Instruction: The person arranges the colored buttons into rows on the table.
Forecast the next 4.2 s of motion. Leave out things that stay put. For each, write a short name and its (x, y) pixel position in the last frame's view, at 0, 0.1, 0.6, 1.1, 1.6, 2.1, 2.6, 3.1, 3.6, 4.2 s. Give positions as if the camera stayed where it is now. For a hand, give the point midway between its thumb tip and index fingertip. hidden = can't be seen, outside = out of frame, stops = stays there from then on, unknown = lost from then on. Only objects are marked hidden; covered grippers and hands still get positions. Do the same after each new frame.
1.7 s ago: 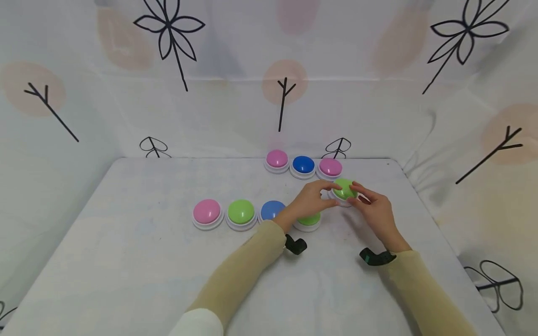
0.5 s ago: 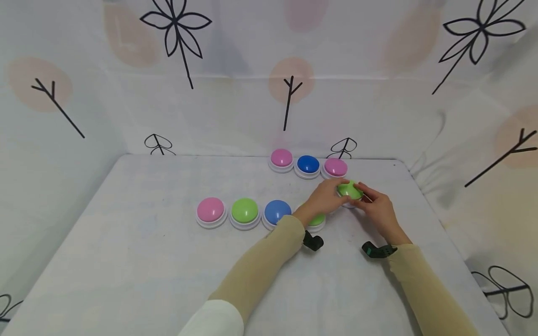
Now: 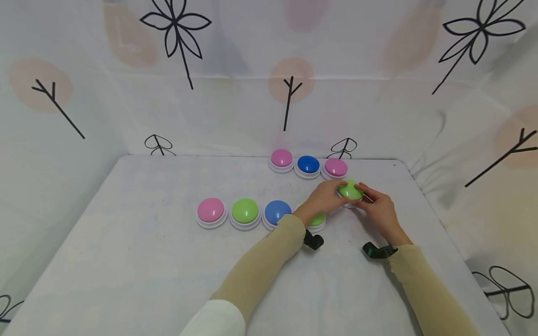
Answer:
green button with white base: (351, 192) (350, 192) (352, 193) (357, 204) (351, 222) (332, 234) (305, 242) (275, 248) (249, 253) (226, 247)
left hand: (358, 192) (357, 192) (358, 192) (361, 201) (354, 218) (334, 230) (305, 239) (274, 245) (249, 249) (224, 244)
right hand: (363, 193) (363, 194) (366, 193) (371, 205) (364, 223) (347, 236) (320, 245) (289, 250) (264, 253) (238, 248)

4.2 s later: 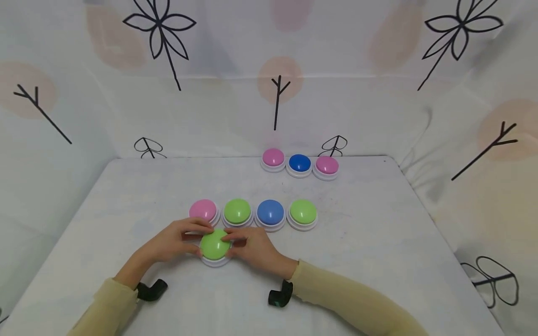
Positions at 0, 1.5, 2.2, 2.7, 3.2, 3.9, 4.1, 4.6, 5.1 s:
green button with white base: (215, 247) (199, 246) stops
left hand: (215, 245) (201, 230) (228, 196) (249, 167) (264, 154) (273, 159) (272, 159) (269, 158) (272, 154)
right hand: (230, 249) (223, 241) (256, 201) (285, 170) (286, 159) (280, 159) stops

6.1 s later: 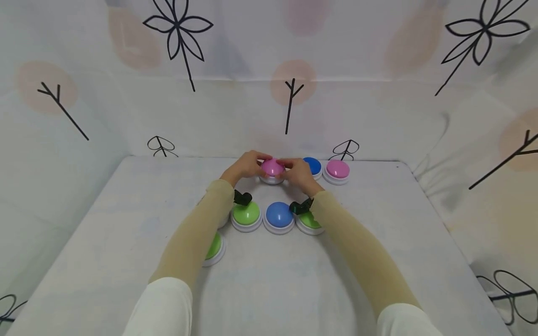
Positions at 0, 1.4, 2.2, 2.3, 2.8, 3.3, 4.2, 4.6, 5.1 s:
pink button with white base: (272, 170) (259, 188) (247, 212) (246, 214) (242, 231) (244, 241) (244, 247) stops
left hand: (278, 167) (260, 184) (246, 209) (246, 212) (243, 228) (245, 237) (248, 247) (248, 245) (245, 242)
right hand: (284, 169) (271, 186) (260, 210) (259, 212) (255, 229) (257, 239) (257, 248) stops

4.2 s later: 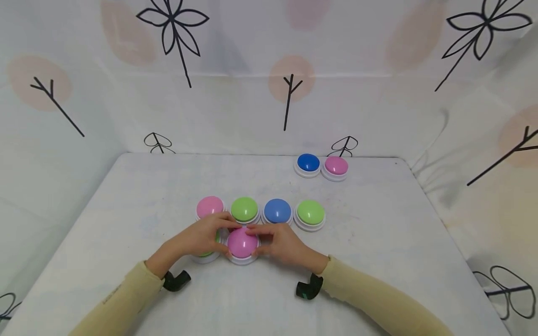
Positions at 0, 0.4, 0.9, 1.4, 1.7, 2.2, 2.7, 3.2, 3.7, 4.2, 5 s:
left hand: (246, 244) (245, 243) (243, 239) (250, 227) (259, 218) (274, 200) (287, 169) (290, 154) (302, 161) (306, 163) (300, 162)
right hand: (255, 246) (255, 245) (257, 245) (265, 236) (277, 219) (303, 189) (317, 170) (321, 161) (318, 164) (317, 164) (312, 165)

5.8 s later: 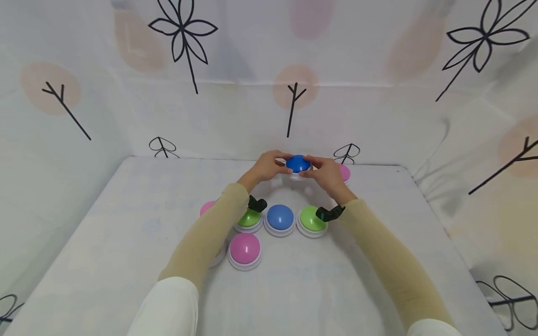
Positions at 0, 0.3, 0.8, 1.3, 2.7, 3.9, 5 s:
dark blue button with white base: (298, 165) (297, 166) (295, 171) (291, 181) (286, 226) (285, 251) (281, 252)
left hand: (301, 163) (300, 164) (298, 167) (292, 178) (287, 224) (287, 248) (282, 250)
right hand: (310, 164) (309, 166) (308, 170) (305, 180) (299, 226) (300, 252) (295, 254)

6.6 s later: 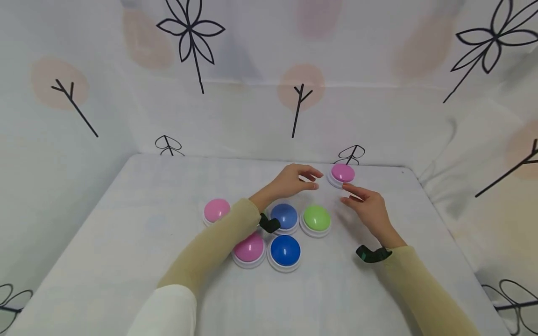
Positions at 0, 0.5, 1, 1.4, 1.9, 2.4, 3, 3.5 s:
pink button with white base: (342, 175) (342, 175) (342, 175) (343, 174) (341, 171) (340, 176) (337, 190) (339, 203)
left hand: (328, 181) (337, 164) (339, 171) (344, 175) (344, 168) (344, 172) (341, 186) (342, 198)
right hand: (351, 191) (361, 178) (357, 175) (356, 174) (355, 172) (355, 176) (353, 189) (354, 202)

